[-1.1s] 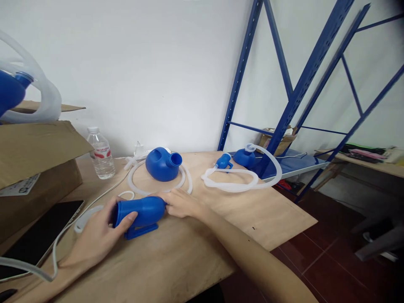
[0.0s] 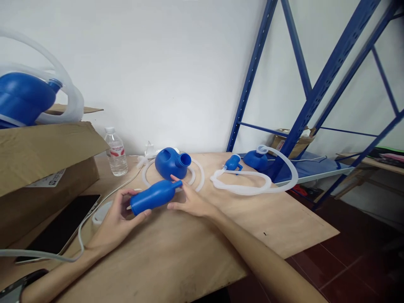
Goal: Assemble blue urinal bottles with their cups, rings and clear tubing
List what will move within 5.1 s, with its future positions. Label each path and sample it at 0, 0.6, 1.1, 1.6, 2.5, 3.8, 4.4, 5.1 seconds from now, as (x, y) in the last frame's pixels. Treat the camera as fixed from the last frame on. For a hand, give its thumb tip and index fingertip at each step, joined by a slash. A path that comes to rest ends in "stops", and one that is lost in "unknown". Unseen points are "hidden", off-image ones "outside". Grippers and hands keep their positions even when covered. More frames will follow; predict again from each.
blue urinal cup with handle: (154, 197) (179, 183) (175, 186) (181, 180) (179, 188) (180, 187) (180, 187) (185, 191)
translucent white lid with strap: (101, 213) (101, 213) (147, 201) (155, 196) (177, 184) (171, 188) (174, 185) (175, 190)
left hand: (149, 208)/(138, 195) (142, 205)/(144, 193) (149, 205)/(147, 200) unknown
right hand: (167, 206)/(167, 180) (191, 171)/(184, 169) (187, 174)/(177, 175) (193, 172)/(184, 173) (186, 178)/(181, 176) (188, 174)/(179, 177) (191, 172)/(173, 180) (187, 175)/(173, 184)

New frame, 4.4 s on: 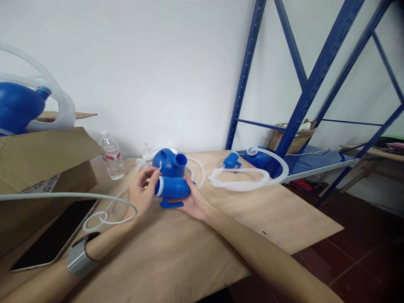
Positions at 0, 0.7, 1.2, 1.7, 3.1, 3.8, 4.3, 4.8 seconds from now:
blue urinal cup with handle: (175, 188) (179, 192) (178, 192) (180, 197) (175, 196) (156, 193) (156, 194) (156, 197)
translucent white lid with strap: (160, 186) (158, 192) (157, 197) hidden (158, 199) (142, 213) (147, 210) (147, 212)
left hand: (159, 168)/(158, 170) (177, 197)/(186, 184) (169, 189)/(175, 176) (176, 209)/(189, 189) (172, 193)/(179, 188) (156, 192)/(161, 181) (159, 199)/(162, 186) (160, 202)/(164, 189)
right hand: (186, 172)/(169, 180) (183, 175)/(168, 185) (183, 176)/(165, 191) (178, 179)/(170, 190) (179, 178)/(168, 194) (169, 193)/(174, 194) (162, 206)/(161, 191) (163, 206)/(159, 199)

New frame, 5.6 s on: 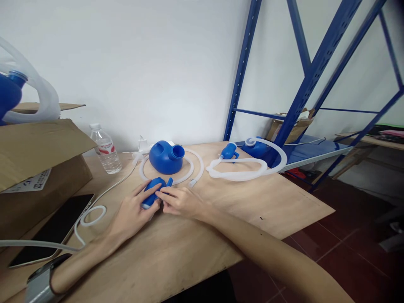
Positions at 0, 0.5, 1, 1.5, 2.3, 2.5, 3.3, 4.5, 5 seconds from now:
blue urinal cup with handle: (153, 191) (154, 194) (152, 193) (154, 194) (158, 185) (153, 184) (156, 189) (156, 204) (157, 205)
translucent white lid with strap: (146, 206) (148, 210) (147, 208) (148, 210) (145, 206) (136, 200) (136, 199) (132, 214) (132, 211)
clear corrugated tubing: (187, 176) (187, 176) (187, 176) (187, 176) (187, 176) (187, 176) (185, 162) (156, 187) (156, 189)
left hand: (158, 198)/(161, 185) (159, 201)/(160, 188) (159, 201)/(160, 186) (159, 202)/(161, 188) (156, 200)/(152, 177) (151, 192)/(147, 178) (152, 192)/(148, 188) (151, 210)/(148, 199) (154, 206)/(150, 203)
right hand: (163, 202)/(154, 197) (167, 200)/(154, 191) (164, 203)/(156, 200) (167, 200)/(155, 191) (161, 193)/(167, 168) (163, 197)/(167, 166) (187, 182)/(182, 181) (182, 187)/(182, 184) (183, 187)/(182, 188)

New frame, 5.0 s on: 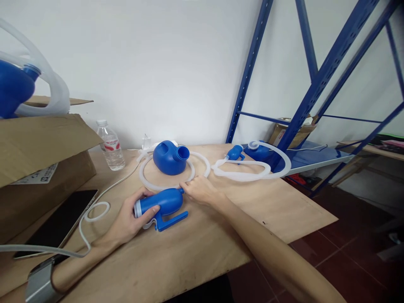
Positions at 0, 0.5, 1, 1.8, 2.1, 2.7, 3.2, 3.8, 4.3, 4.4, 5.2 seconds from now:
blue urinal cup with handle: (162, 204) (164, 206) (149, 186) (150, 189) (153, 192) (155, 194) (153, 191) (154, 192) (154, 192) (154, 192) (161, 199)
translucent white lid with strap: (138, 209) (142, 215) (125, 196) (126, 198) (128, 201) (132, 203) (131, 201) (131, 202) (131, 202) (131, 202) (141, 217)
clear corrugated tubing: (162, 188) (164, 187) (185, 163) (186, 166) (188, 170) (193, 172) (189, 168) (188, 170) (189, 170) (189, 170) (174, 167)
left hand: (159, 205)/(154, 201) (161, 212)/(157, 198) (144, 185)/(139, 185) (145, 189)/(141, 187) (148, 191)/(144, 189) (152, 195)/(149, 191) (150, 193)/(145, 188) (150, 193)/(145, 189) (151, 194)/(146, 190) (151, 194)/(147, 190) (159, 212)/(158, 196)
right hand: (187, 187)/(185, 189) (182, 190)/(181, 189) (188, 170)/(188, 166) (185, 167)/(183, 175) (179, 171)/(181, 186) (179, 172)/(188, 188) (179, 170)/(181, 182) (173, 182)/(174, 186) (174, 181)/(175, 187) (175, 181)/(176, 188) (178, 185)/(182, 192)

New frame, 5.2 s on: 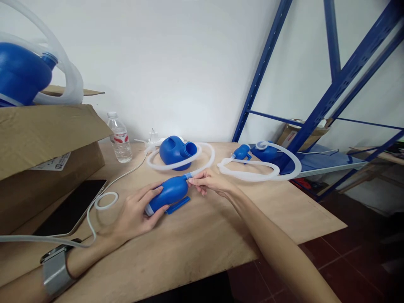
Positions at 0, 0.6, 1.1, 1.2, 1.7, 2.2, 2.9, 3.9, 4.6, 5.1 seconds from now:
blue urinal cup with handle: (169, 193) (171, 190) (167, 187) (167, 186) (164, 187) (167, 187) (170, 187) (164, 184) stops
translucent white lid with strap: (149, 209) (151, 207) (152, 205) (152, 202) (148, 197) (150, 198) (155, 202) (147, 196) stops
clear corrugated tubing: (183, 162) (183, 151) (177, 149) (176, 149) (180, 162) (181, 164) (185, 157) (182, 160) stops
left hand: (167, 205)/(166, 190) (162, 203)/(171, 193) (163, 199)/(167, 186) (164, 198)/(163, 183) (162, 195)/(157, 180) (164, 197)/(161, 180) (164, 199)/(166, 179) (161, 193)/(156, 180) stops
right hand: (187, 181)/(189, 188) (186, 182)/(191, 189) (185, 175)/(188, 183) (185, 173)/(188, 176) (182, 174)/(182, 169) (183, 174)/(181, 168) (185, 172)/(184, 166) (186, 167)/(181, 172) (184, 171)/(182, 172) (186, 176)/(184, 177)

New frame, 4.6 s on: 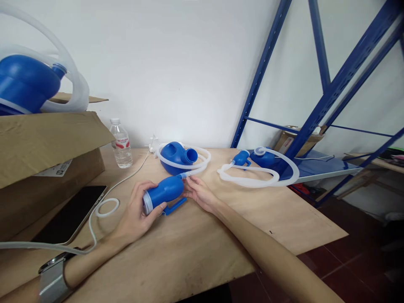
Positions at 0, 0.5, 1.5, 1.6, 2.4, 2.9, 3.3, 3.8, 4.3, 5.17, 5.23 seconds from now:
blue urinal cup with handle: (165, 191) (167, 193) (165, 190) (165, 190) (169, 194) (172, 196) (170, 194) (171, 196) (173, 197) (173, 202) (173, 202)
translucent white lid with strap: (147, 203) (148, 204) (147, 200) (147, 200) (149, 205) (155, 211) (154, 207) (152, 209) (154, 210) (152, 218) (153, 217)
clear corrugated tubing: (184, 166) (183, 168) (182, 170) (182, 170) (185, 164) (189, 163) (189, 163) (184, 168) (193, 162) (196, 162) (196, 162)
left hand: (162, 200)/(157, 186) (163, 201)/(158, 187) (161, 198)/(156, 184) (161, 199)/(156, 184) (164, 205)/(160, 189) (164, 209)/(165, 195) (164, 207)/(163, 192) (164, 209)/(162, 193) (165, 212)/(165, 195) (165, 216)/(164, 201) (165, 216)/(165, 202)
right hand: (185, 177)/(183, 178) (187, 183)/(185, 183) (188, 178)/(184, 181) (188, 179)/(184, 181) (188, 184)/(189, 189) (184, 189)/(191, 195) (187, 184)/(191, 186) (190, 179)/(187, 179) (190, 177)/(188, 179) (196, 187)/(194, 185) (196, 187)/(194, 185)

